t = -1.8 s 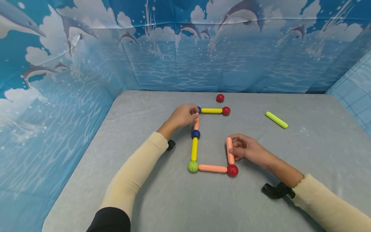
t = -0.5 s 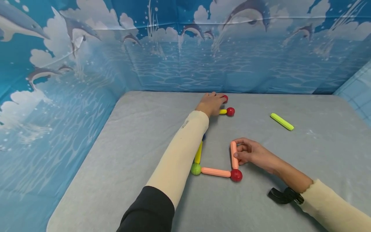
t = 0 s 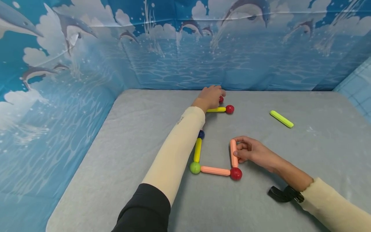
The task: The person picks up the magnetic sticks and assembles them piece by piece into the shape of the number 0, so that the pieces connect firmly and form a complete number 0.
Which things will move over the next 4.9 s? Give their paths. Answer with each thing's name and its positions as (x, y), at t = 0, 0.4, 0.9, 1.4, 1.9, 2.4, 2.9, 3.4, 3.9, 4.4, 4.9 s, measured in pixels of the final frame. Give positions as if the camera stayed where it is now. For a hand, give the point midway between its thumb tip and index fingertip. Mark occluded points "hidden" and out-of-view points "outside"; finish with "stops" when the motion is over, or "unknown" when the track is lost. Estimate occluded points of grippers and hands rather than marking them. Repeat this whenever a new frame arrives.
red magnetic ball: (220, 100) (214, 104) (215, 100) (212, 116) (208, 127) (213, 126) (222, 130) (229, 131) (231, 134) stops
left hand: (228, 101) (223, 103) (224, 100) (220, 116) (216, 127) (220, 127) (229, 129) (235, 131) (236, 133) (238, 134) (213, 130)

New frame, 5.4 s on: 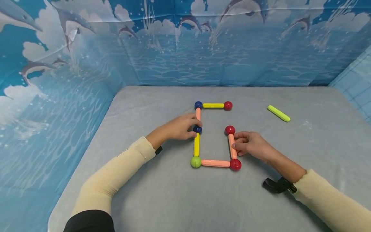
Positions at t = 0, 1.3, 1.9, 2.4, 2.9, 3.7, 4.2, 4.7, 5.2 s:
lime green magnetic stick: (279, 113) (279, 113) (279, 113) (278, 116) (278, 114) (252, 113) (234, 114) (229, 116) (230, 117)
right hand: (238, 142) (237, 142) (265, 119) (286, 115) (287, 114) (255, 105) (239, 107) (235, 112) (236, 113)

